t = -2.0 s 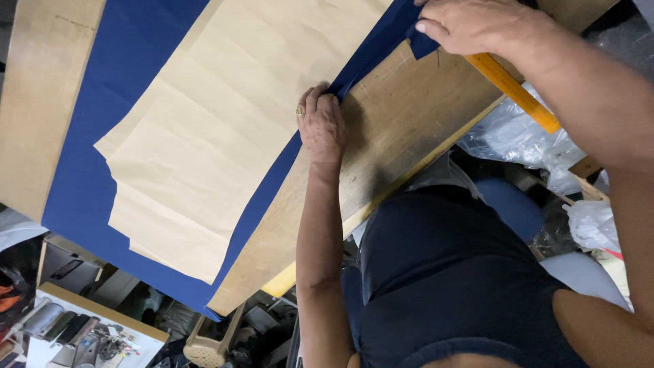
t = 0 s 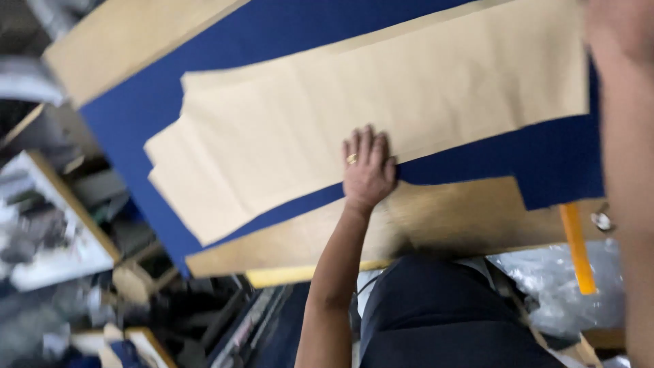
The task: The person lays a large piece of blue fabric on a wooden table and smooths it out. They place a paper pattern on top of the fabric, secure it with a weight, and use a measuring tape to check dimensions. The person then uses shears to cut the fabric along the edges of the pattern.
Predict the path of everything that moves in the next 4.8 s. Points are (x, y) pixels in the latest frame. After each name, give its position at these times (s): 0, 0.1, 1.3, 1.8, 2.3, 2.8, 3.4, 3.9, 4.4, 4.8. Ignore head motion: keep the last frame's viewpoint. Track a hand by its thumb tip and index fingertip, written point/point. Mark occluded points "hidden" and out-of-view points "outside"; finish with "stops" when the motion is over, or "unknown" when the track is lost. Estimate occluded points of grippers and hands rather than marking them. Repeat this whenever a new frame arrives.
blue fabric: (296, 29) (268, 40) hidden hidden outside stops
beige paper pattern: (358, 107) (342, 115) (246, 190) (246, 190) (246, 190) (312, 132) (334, 113) stops
yellow measuring tape: hidden hidden hidden hidden hidden outside outside (624, 67) (509, 33) (419, 6)
left hand: (394, 157)/(381, 133) (393, 156)/(380, 132) (269, 201)/(244, 193) (273, 197)/(246, 190) (269, 205)/(243, 198) (349, 164)/(327, 140) (354, 159)/(331, 136) (354, 159)/(331, 138) (351, 160)/(329, 138) (347, 164)/(329, 142)
right hand: (537, 28)/outside (518, 54)/(524, 25) unknown

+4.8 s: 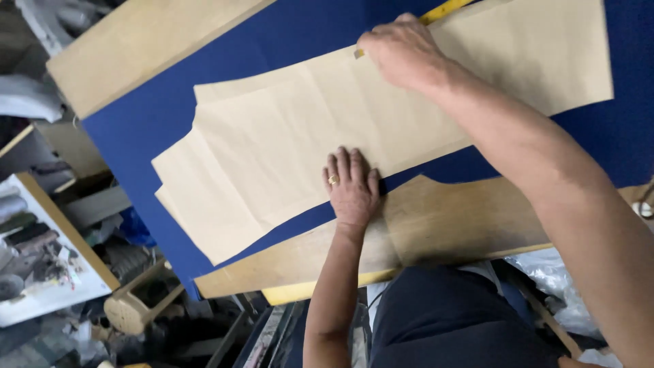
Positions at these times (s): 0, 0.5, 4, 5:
beige paper pattern: (358, 112) (358, 112) (352, 123) (345, 122)
yellow measuring tape: (446, 10) (456, 3) (313, 24) (310, 28)
left hand: (375, 172)/(354, 151) (344, 71)/(335, 64) (263, 82)/(248, 66) (307, 155)/(284, 136)
right hand: (374, 49)/(369, 52) (350, 58)/(357, 56) (424, 4)/outside (392, 16)/outside

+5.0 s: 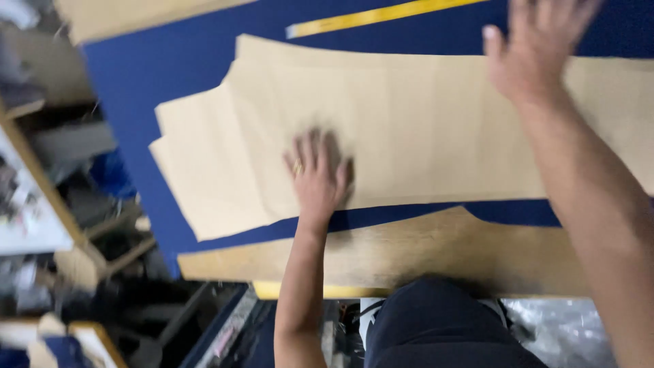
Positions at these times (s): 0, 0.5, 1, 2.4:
left hand: (343, 158)/(324, 130) (353, 172)/(328, 144) (345, 171)/(321, 145) (342, 178)/(317, 152)

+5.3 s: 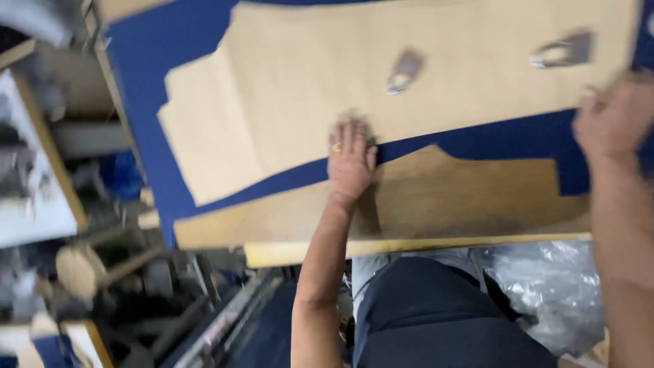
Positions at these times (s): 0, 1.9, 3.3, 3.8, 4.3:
blue fabric: (184, 36) hidden (217, 71) (207, 124) (213, 129)
beige paper pattern: (368, 82) (310, 52) stops

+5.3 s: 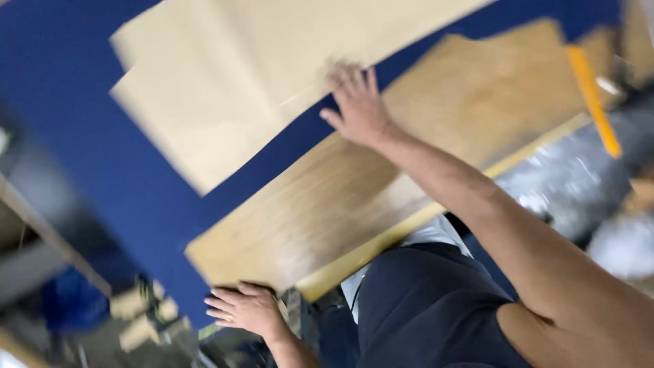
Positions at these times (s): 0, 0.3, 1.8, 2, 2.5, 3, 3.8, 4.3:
black-handled tailor's shears: (616, 72) (616, 72) (392, 188) (330, 242) (270, 279) (164, 284) (178, 314) (159, 269)
left hand: (240, 283)/(213, 291) (348, 200)/(322, 185) (338, 275)/(329, 257) (345, 275)/(348, 259) (308, 299)/(305, 299) (201, 306)/(190, 322) (213, 332)/(209, 343) (197, 300)/(198, 292)
right hand: (323, 113)/(328, 74) (432, 118)/(447, 85) (398, 197)/(395, 194) (340, 243)/(332, 237) (290, 266)/(283, 260) (220, 247)/(212, 219) (247, 268)/(243, 237) (254, 219)/(251, 197)

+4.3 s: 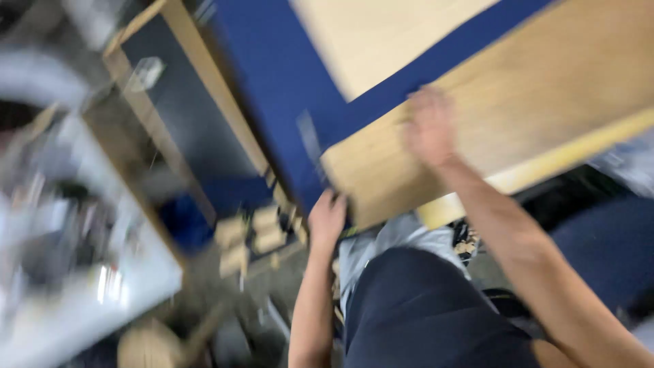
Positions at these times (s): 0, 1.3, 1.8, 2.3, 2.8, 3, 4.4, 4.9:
black-handled tailor's shears: (317, 158) (325, 166) (326, 166) (322, 167) (323, 168) (325, 170) (359, 198) (374, 191)
left hand: (344, 196)/(338, 195) (348, 196)/(338, 207) (349, 196)/(341, 208) (346, 197)/(337, 210) (346, 198)/(339, 209) (345, 199)/(338, 210) (354, 231)/(338, 212) (375, 221)/(354, 203)
right hand: (404, 123)/(409, 95) (391, 56)/(417, 18) (394, 64)/(417, 27) (359, 130)/(366, 101) (365, 138)/(370, 110) (365, 176)/(362, 150) unknown

